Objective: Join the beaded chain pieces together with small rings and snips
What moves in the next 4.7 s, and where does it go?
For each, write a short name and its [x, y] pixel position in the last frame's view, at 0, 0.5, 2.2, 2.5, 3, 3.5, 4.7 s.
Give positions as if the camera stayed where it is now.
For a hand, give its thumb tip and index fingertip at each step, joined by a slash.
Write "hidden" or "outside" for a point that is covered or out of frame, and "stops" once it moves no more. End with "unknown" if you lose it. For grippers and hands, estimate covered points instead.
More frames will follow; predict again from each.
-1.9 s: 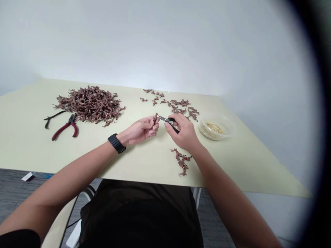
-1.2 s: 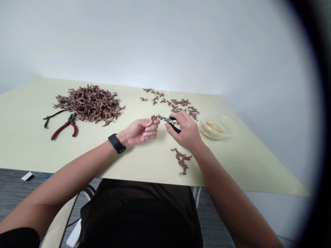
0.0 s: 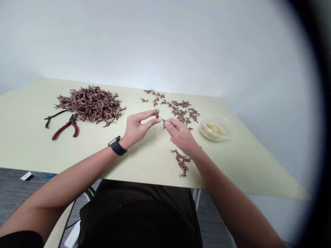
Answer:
black-handled pliers: [165, 123] [174, 120] [158, 136] [158, 136] [168, 142] stops
left hand: [160, 121]/[159, 112] [158, 118]/[160, 113] [106, 103]/[105, 102] [130, 107]/[128, 105] [151, 121]/[152, 123] [173, 128]/[169, 127] [169, 131]/[164, 134]
right hand: [166, 123]/[165, 129] [170, 121]/[170, 122] [155, 138]/[158, 133] [152, 140]/[154, 132] [209, 126]/[208, 125] [208, 126]/[207, 125] [210, 122]/[213, 119]

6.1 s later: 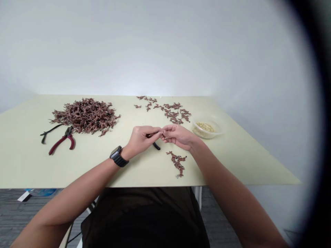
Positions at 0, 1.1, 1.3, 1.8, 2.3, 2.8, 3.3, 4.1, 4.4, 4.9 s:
left hand: [162, 133]/[165, 133] [161, 134]/[162, 131] [160, 133]/[162, 133] [159, 133]/[160, 134] [161, 131]/[157, 137] [160, 135]/[157, 140] [156, 135]/[153, 139] [165, 138]/[164, 144] [159, 129]/[162, 138] [157, 132]/[157, 135]

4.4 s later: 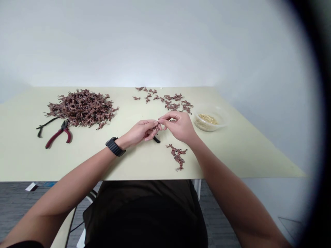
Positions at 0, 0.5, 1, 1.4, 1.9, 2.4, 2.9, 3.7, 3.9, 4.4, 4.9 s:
left hand: [159, 122]/[162, 131] [157, 125]/[156, 128] [154, 125]/[154, 127] [155, 125]/[156, 128] [160, 123]/[160, 129] [160, 126]/[161, 126] [159, 124]/[158, 128] [162, 123]/[159, 133] stops
right hand: [160, 120]/[159, 122] [157, 121]/[156, 123] [202, 121]/[201, 119] [203, 119]/[202, 118] [184, 110]/[186, 107] [160, 126]/[163, 122] [159, 125]/[160, 126] [161, 122]/[161, 125] [162, 123]/[161, 126] [160, 123]/[160, 127] [160, 123]/[159, 124]

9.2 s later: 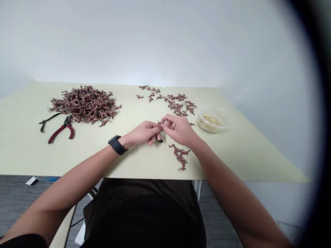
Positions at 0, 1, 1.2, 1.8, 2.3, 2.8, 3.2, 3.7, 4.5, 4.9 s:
left hand: [163, 128]/[161, 136] [163, 126]/[163, 126] [163, 125]/[163, 126] [163, 121]/[162, 125] [165, 128]/[160, 132] [165, 128]/[161, 133] [164, 129]/[161, 133] [163, 129]/[159, 133] [163, 128]/[161, 132] [161, 130]/[161, 131]
right hand: [163, 126]/[162, 126] [161, 126]/[164, 129] [160, 125]/[164, 130] [165, 123]/[166, 128] [166, 125]/[165, 129] [166, 125]/[166, 130] [165, 126]/[169, 132] [164, 125]/[165, 130] [165, 125]/[165, 129] [163, 124]/[164, 127]

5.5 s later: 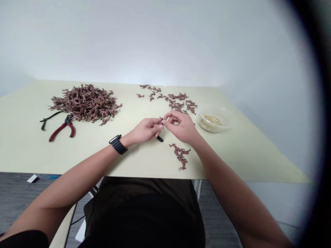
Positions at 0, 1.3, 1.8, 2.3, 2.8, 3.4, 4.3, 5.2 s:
right hand: [163, 122]/[165, 121] [164, 123]/[164, 123] [164, 121]/[165, 124] [163, 123]/[164, 124] [164, 124]/[164, 127] [164, 124]/[165, 128] [165, 123]/[165, 126] [162, 122]/[163, 123]

